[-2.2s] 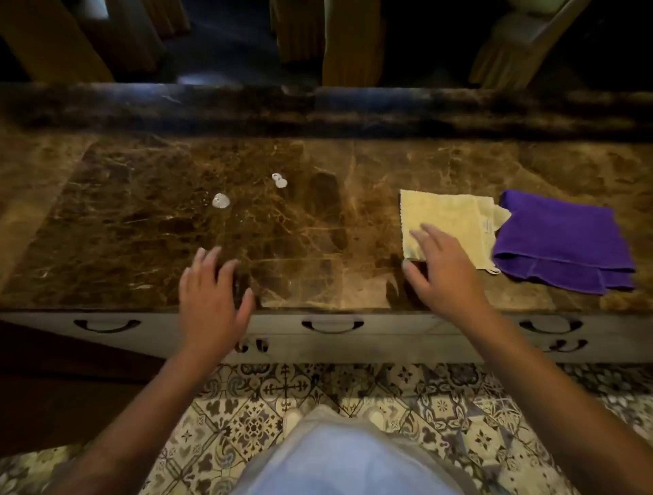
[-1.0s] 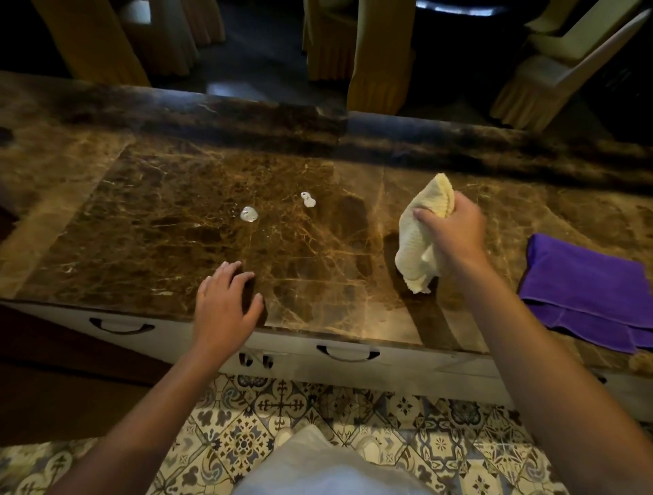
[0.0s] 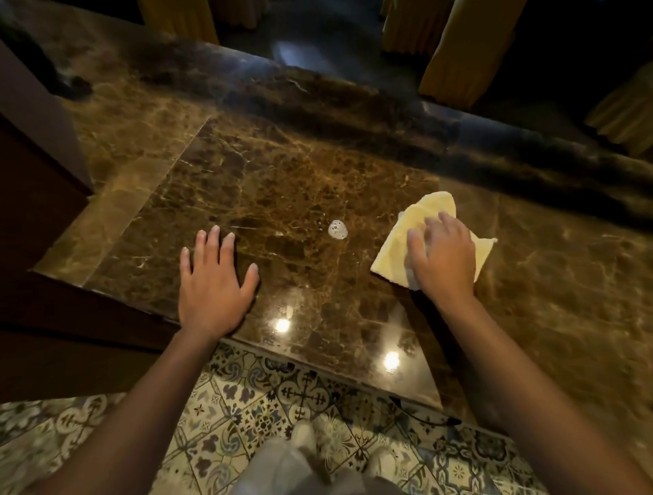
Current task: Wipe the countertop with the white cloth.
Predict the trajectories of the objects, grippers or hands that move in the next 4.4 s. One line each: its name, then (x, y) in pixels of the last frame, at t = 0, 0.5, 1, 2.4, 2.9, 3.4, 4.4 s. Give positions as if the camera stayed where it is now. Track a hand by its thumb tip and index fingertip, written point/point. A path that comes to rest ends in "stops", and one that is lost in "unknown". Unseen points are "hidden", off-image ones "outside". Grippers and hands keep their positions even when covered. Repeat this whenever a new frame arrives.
small cream-white cloth: (426, 243) (403, 197) (326, 220) (382, 334) (344, 262) (342, 382) (334, 378)
left hand: (251, 264)/(226, 235) (252, 262)/(226, 235) (253, 262)/(226, 234) (232, 259)/(211, 228) (233, 260)/(211, 228) (233, 260)/(211, 229) (236, 268)/(212, 237)
right hand: (416, 222)/(425, 223) (376, 189)/(395, 170) (303, 223)/(298, 203) (346, 340)/(352, 302) (312, 262)/(323, 230) (332, 385)/(330, 360) (307, 385)/(305, 368)

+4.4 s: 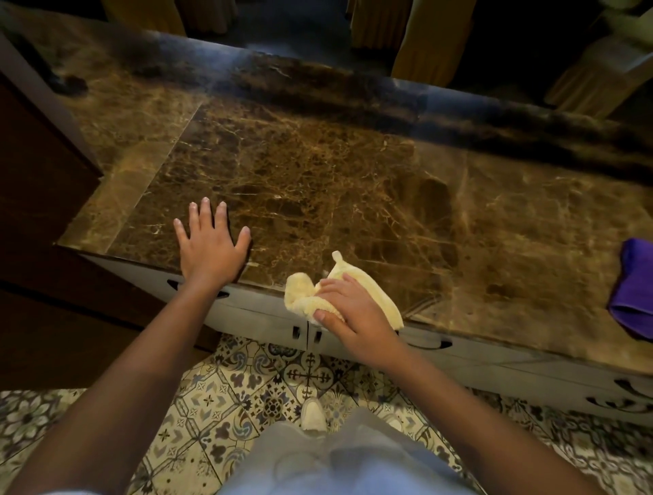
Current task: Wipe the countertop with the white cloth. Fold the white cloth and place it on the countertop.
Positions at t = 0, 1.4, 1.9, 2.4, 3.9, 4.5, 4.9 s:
small cream-white cloth: (340, 296) (434, 212) (452, 255) (480, 258) (631, 320) (647, 253) (590, 237)
left hand: (243, 227)/(218, 203) (329, 253)/(322, 226) (431, 245)/(447, 233) (474, 232)/(483, 220) (571, 276)/(578, 287) (604, 216)/(589, 225) (547, 218)/(552, 216)
right hand: (318, 310)/(313, 301) (453, 192)/(445, 164) (451, 244)/(452, 215) (488, 274)/(475, 244) outside/(643, 289) outside/(644, 238) (600, 224)/(586, 225)

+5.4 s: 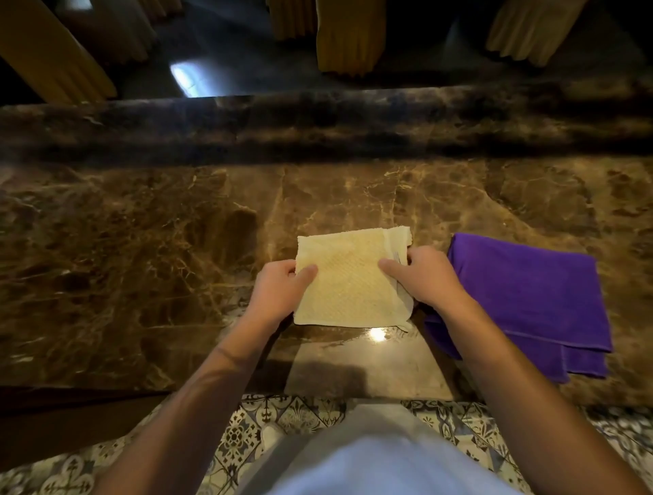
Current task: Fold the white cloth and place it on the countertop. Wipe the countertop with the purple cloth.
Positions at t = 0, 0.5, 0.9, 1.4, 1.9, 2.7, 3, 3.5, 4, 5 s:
purple cloth: (529, 304) (529, 304) (529, 304) (507, 306) (501, 308) (452, 290) (352, 278) (210, 308) (196, 316) (225, 243)
left hand: (313, 264)/(316, 276) (303, 262)/(295, 285) (310, 249)/(302, 262) (454, 251)/(436, 280) (484, 263)/(456, 282) (435, 260)/(444, 270) (297, 269)/(311, 270) (128, 303)/(147, 303) (124, 301)/(122, 309) (6, 310)/outside
right hand: (381, 259)/(397, 277) (399, 257)/(413, 265) (448, 246)/(454, 252) (610, 280)/(616, 312) (555, 285)/(575, 318) (521, 260)/(502, 257) (396, 270)/(384, 271) (222, 287)/(232, 302) (199, 291)/(229, 302) (166, 242)/(196, 211)

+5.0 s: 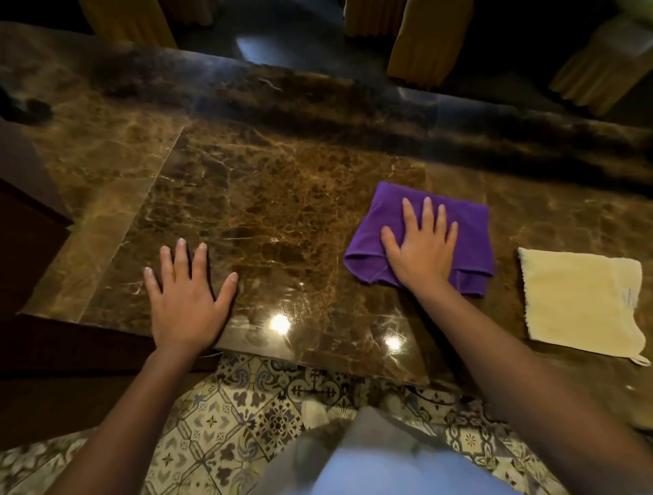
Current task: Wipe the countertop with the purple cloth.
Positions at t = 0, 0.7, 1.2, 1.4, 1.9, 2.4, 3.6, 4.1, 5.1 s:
purple cloth: (423, 240) (348, 292) (399, 201) (344, 180) (350, 304) (298, 203) (390, 332) (404, 208) (409, 245)
left hand: (232, 272)/(198, 245) (221, 273)/(195, 247) (210, 275)/(172, 247) (203, 273)/(172, 249) (174, 277)/(138, 249) (163, 275)/(141, 248) (180, 295)/(169, 260) stops
right hand: (387, 230)/(409, 204) (309, 302)/(312, 263) (361, 199)/(377, 174) (305, 178)/(320, 155) (311, 322)/(310, 279) (256, 212)/(265, 181) (349, 348)/(352, 303) (365, 202)/(383, 179) (367, 242)/(384, 215)

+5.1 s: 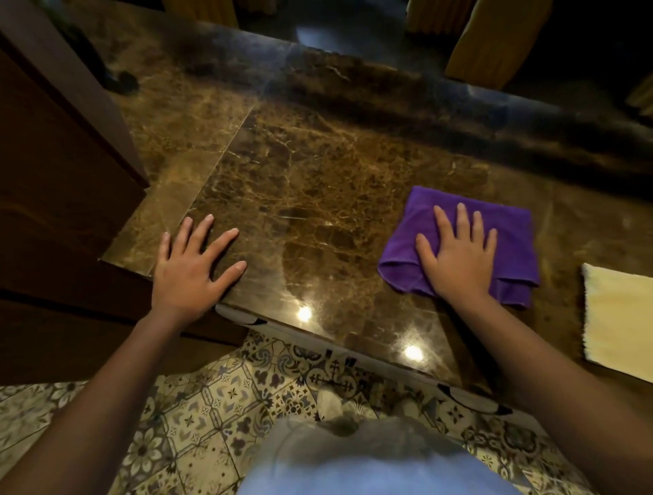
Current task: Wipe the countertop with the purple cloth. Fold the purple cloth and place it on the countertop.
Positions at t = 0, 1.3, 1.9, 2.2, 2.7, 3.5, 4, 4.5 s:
purple cloth: (464, 246) (361, 299) (400, 310) (488, 313) outside outside outside outside
left hand: (239, 262)/(230, 230) (324, 271)/(305, 309) (366, 288)/(351, 324) (449, 291)/(444, 300) outside outside outside outside
right hand: (420, 237)/(439, 213) (404, 267)/(420, 291) (424, 298)/(417, 307) (552, 327)/(518, 319) outside outside outside outside

